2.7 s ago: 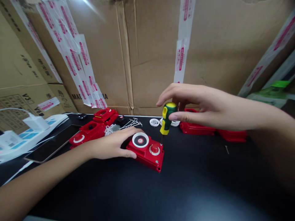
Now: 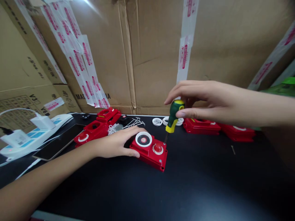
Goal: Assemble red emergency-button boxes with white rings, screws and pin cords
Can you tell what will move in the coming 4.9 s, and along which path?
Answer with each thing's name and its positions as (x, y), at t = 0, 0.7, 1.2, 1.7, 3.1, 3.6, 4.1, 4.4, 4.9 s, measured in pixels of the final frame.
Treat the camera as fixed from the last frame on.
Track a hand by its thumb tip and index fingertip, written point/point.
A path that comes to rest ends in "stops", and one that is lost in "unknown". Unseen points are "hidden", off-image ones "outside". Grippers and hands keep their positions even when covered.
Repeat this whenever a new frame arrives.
red emergency-button box with white ring: (149, 151) (149, 152) (149, 152) (149, 151) (149, 152) (148, 153) (147, 158) (149, 157) (142, 149)
green and yellow screwdriver: (172, 120) (171, 122) (169, 122) (169, 122) (166, 121) (165, 122) (161, 141) (160, 138) (170, 94)
left hand: (142, 157)/(148, 135) (141, 156)/(147, 133) (141, 157)/(148, 134) (141, 157)/(148, 134) (141, 160)/(149, 135) (141, 160)/(148, 134) (141, 142)/(145, 127) (152, 183)/(161, 154) (137, 164)/(135, 158)
right hand: (176, 114)/(168, 108) (163, 112)/(162, 112) (176, 116)/(161, 111) (162, 118)/(170, 111) (160, 117)/(164, 109) (162, 128)/(164, 119) (160, 157)/(153, 138) (155, 146)/(155, 129) (163, 99)/(163, 96)

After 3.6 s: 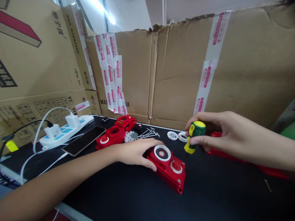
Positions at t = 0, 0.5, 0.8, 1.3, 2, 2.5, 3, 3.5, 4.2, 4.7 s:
red emergency-button box with white ring: (167, 168) (168, 173) (169, 173) (162, 163) (156, 164) stops
green and yellow screwdriver: (193, 141) (193, 160) (195, 157) (194, 112) (177, 130) (176, 134) (176, 134) (180, 128) (175, 144) (178, 139)
left hand: (161, 175)/(167, 148) (163, 156)/(166, 141) (172, 203)/(182, 173) (157, 178)/(154, 171) (158, 170)/(164, 150) (161, 170)/(167, 153) (159, 171)/(164, 155) (162, 178)/(167, 156) (164, 179)/(165, 158) (164, 180)/(167, 154)
right hand: (190, 145)/(191, 137) (193, 176)/(184, 154) (191, 164)/(188, 147) (186, 116)/(186, 113) (174, 135)/(172, 129) (173, 139)/(170, 133) (172, 138)/(169, 133) (173, 134)/(172, 130) (171, 153)/(168, 152) (170, 148)/(166, 144)

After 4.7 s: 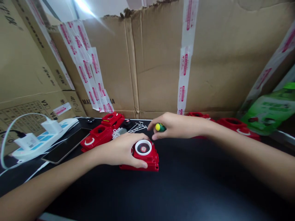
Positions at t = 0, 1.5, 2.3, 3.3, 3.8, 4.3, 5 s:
green and yellow screwdriver: (160, 128) (160, 123) (161, 123) (158, 121) stops
right hand: (153, 137)/(150, 134) (151, 114)/(157, 122) (152, 120)/(153, 118) (160, 123)/(151, 115) (162, 122)/(151, 118) (164, 124)/(150, 118) (159, 116)/(152, 113)

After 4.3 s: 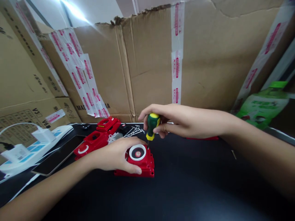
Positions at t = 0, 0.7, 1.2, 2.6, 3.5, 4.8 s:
green and yellow screwdriver: (152, 130) (150, 129) (147, 128) (147, 125) (147, 129) (149, 128)
right hand: (156, 129)/(141, 124) (150, 122)/(143, 119) (147, 123)/(142, 121) (148, 115)/(145, 113) (147, 121)/(141, 121) (151, 122)/(142, 117)

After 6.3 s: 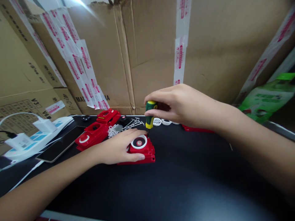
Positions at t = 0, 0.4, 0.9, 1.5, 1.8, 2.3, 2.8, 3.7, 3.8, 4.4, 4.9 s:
green and yellow screwdriver: (150, 117) (149, 118) (149, 118) (148, 117) (148, 117) (147, 117) (148, 118) (145, 118) (145, 118) (143, 118) (141, 117)
right hand: (148, 113)/(149, 108) (156, 111)/(141, 108) (151, 113)/(143, 107) (153, 111)/(141, 106) (150, 111)/(141, 104) (155, 108)/(142, 105) (144, 113)/(147, 105) (145, 112)/(141, 106) (147, 112)/(139, 104) (145, 111)/(136, 105) (148, 113)/(135, 106)

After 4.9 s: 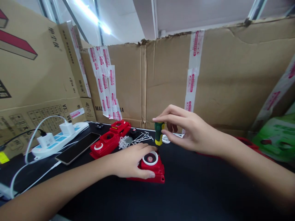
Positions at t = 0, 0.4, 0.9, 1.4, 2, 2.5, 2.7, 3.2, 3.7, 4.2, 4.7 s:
right hand: (165, 132)/(155, 125) (166, 130)/(155, 124) (161, 129)/(157, 119) (162, 128)/(161, 123) (163, 130)/(159, 125) (167, 133)/(157, 127) (159, 132)/(163, 126) (167, 132)/(157, 129) (160, 130)/(158, 121) (160, 128)/(162, 125) (171, 128)/(160, 128)

